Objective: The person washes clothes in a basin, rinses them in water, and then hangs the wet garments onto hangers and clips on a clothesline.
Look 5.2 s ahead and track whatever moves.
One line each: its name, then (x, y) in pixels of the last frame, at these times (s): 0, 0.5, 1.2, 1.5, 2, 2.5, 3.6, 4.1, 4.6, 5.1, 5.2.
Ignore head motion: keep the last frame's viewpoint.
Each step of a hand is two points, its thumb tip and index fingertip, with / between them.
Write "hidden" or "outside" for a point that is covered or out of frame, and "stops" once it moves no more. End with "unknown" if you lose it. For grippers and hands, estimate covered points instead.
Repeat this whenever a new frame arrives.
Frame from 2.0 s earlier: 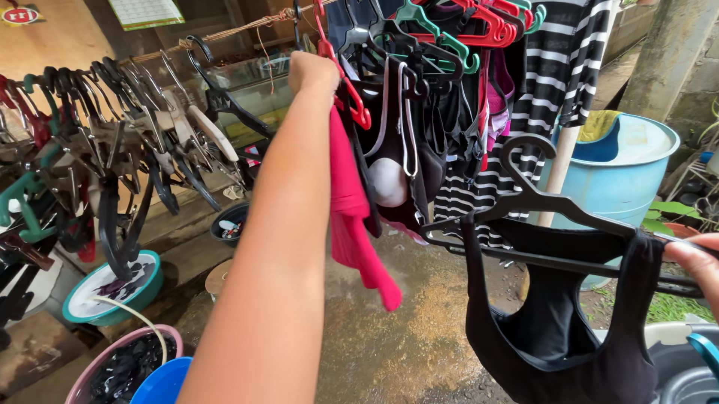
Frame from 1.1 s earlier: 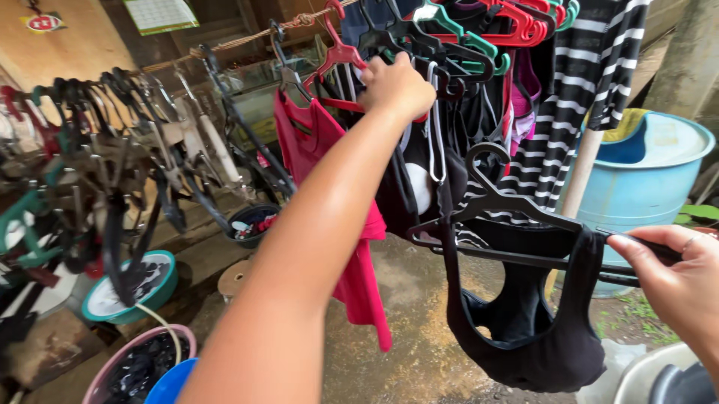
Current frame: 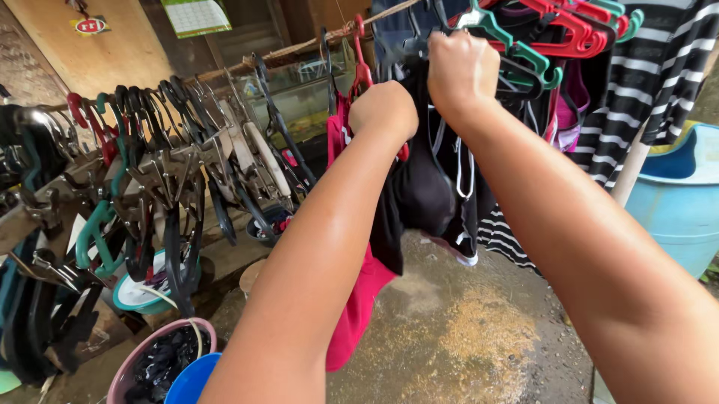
black sports bra on black hanger: (427, 174) (456, 214) hidden hidden hidden hidden hidden hidden hidden hidden hidden
red plastic hanger: (364, 81) (401, 133) hidden hidden hidden hidden hidden hidden hidden hidden hidden
left hand: (396, 115)/(393, 110) (429, 204)/(428, 159) (407, 398)/(415, 353) outside outside outside outside outside outside outside outside
right hand: (446, 58)/(442, 52) (466, 136)/(479, 114) (479, 386)/(479, 351) outside outside outside outside outside outside outside outside

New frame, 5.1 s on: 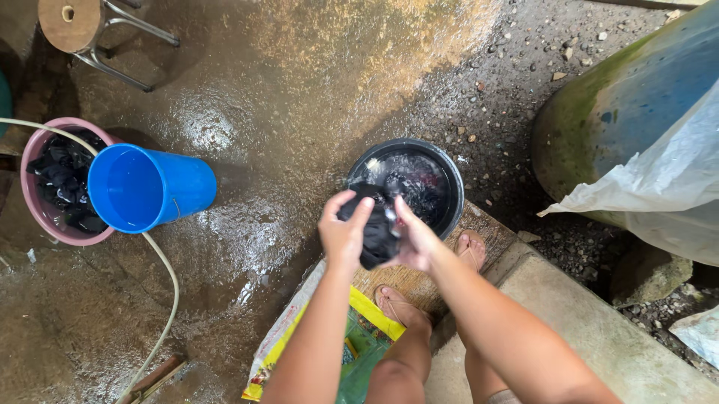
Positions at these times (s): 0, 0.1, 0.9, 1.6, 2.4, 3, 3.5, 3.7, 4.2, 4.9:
black padded bra: (374, 228) (388, 234) (365, 269) outside outside outside outside outside outside outside
left hand: (368, 202)/(352, 195) (378, 207)/(371, 205) (362, 208)/(381, 209) (164, 369)/(157, 345) outside (188, 350)/(200, 348) unknown
right hand: (399, 198)/(384, 208) (393, 193)/(385, 189) (363, 260)/(374, 267) (376, 268)/(385, 247) unknown

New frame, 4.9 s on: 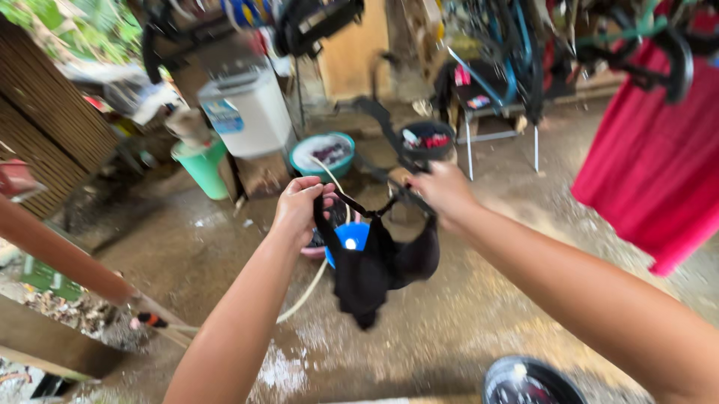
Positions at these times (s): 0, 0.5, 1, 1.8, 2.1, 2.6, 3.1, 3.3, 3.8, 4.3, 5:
black padded bra: (382, 264) (481, 307) (662, 375) (668, 359) (676, 354) (694, 346) (681, 376) (694, 381) (691, 380) (704, 386) outside
black plastic hanger: (388, 135) (509, 262) (677, 290) outside outside outside outside outside outside outside outside
left hand: (320, 184)/(318, 178) (398, 216)/(396, 210) (588, 252)/(591, 223) (634, 268)/(621, 256) (650, 274)/(649, 250) (656, 270)/(652, 244) (667, 280)/(640, 273) (695, 289)/(660, 280) (671, 308)/(651, 299) (677, 306)/(659, 293) (718, 227)/(689, 230)
right hand: (414, 179)/(412, 178) (599, 326)/(589, 321) outside outside outside outside outside outside outside outside outside

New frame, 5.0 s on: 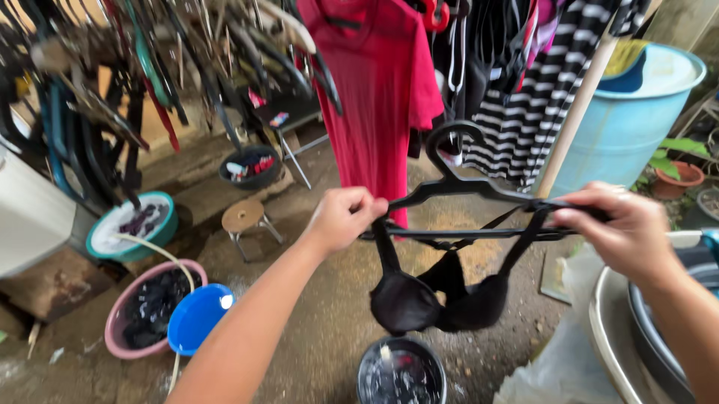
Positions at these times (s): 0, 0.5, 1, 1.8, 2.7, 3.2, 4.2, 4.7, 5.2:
red T-shirt on hanger: (371, 101) (351, 80) (359, 152) (322, 204) stops
black padded bra: (438, 301) (518, 229) (406, 139) (431, 118) hidden hidden hidden hidden hidden
black plastic hanger: (458, 199) (510, 109) outside outside hidden hidden hidden hidden hidden
black thin-strap bralette: hidden hidden hidden hidden (405, 355) (405, 355) (413, 362) (393, 328) (383, 311)
left hand: (381, 206)/(371, 214) (412, 23)/(383, 15) (327, 24)/(310, 22) (404, 45)/(362, 1) (405, 295)/(406, 262) (383, 365)/(383, 336) (417, 383)/(411, 369) (375, 325)/(387, 327) (387, 310)/(393, 315)
right hand: (563, 214)/(560, 204) (628, 119)/(633, 112) outside (409, 27)/outside (425, 338)/(417, 319) (404, 385)/(402, 362) (424, 347)/(413, 357) (378, 312)/(379, 325) (374, 301)/(380, 309)

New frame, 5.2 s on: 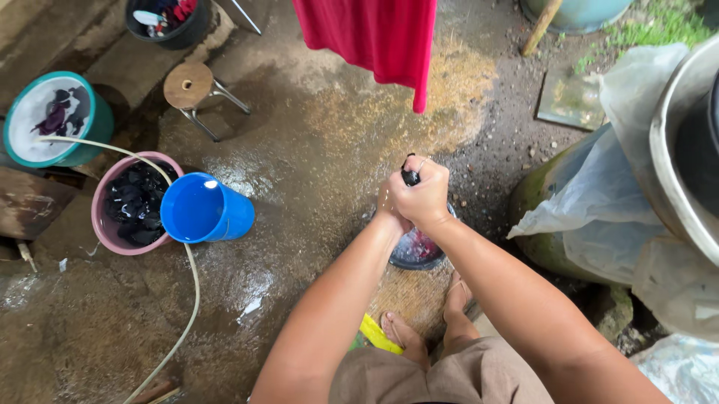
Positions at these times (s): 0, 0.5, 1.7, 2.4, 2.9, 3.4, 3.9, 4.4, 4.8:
black thin-strap bralette: (410, 176) (368, 186) (314, 227) (367, 225) (364, 243) (294, 349) outside outside outside
left hand: (407, 171)/(414, 175) (304, 183)/(296, 164) (148, 221)/(197, 204) (283, 196)/(345, 175) (335, 257)/(315, 247) (146, 323)/(175, 311) outside unknown
right hand: (400, 169)/(409, 176) (459, 133)/(451, 118) (446, 49)/(410, 44) (407, 177)/(385, 171) (365, 185)/(346, 133) (296, 167)/(280, 173) outside unknown

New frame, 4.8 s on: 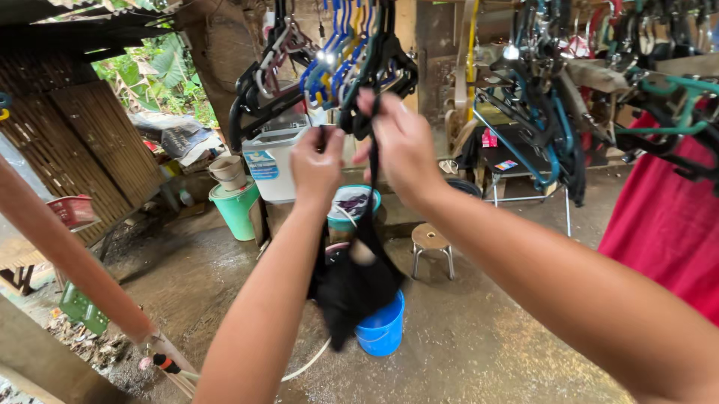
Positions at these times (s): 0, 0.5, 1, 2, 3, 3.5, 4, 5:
black thin-strap bralette: (354, 281) (427, 223) (354, 231) (431, 342) outside outside outside outside
white plastic hanger: hidden hidden hidden (441, 231) (701, 349) outside outside outside
left hand: (338, 134)/(328, 132) (380, 148)/(374, 125) (364, 160)/(346, 126) (352, 230)/(354, 222) (612, 322)/(591, 318) (647, 350)/(632, 351) (643, 343)/(633, 342) outside
right hand: (379, 117)/(363, 98) (348, 91)/(380, 58) (368, 29)/(368, 50) (537, 255)/(523, 236) outside outside outside outside

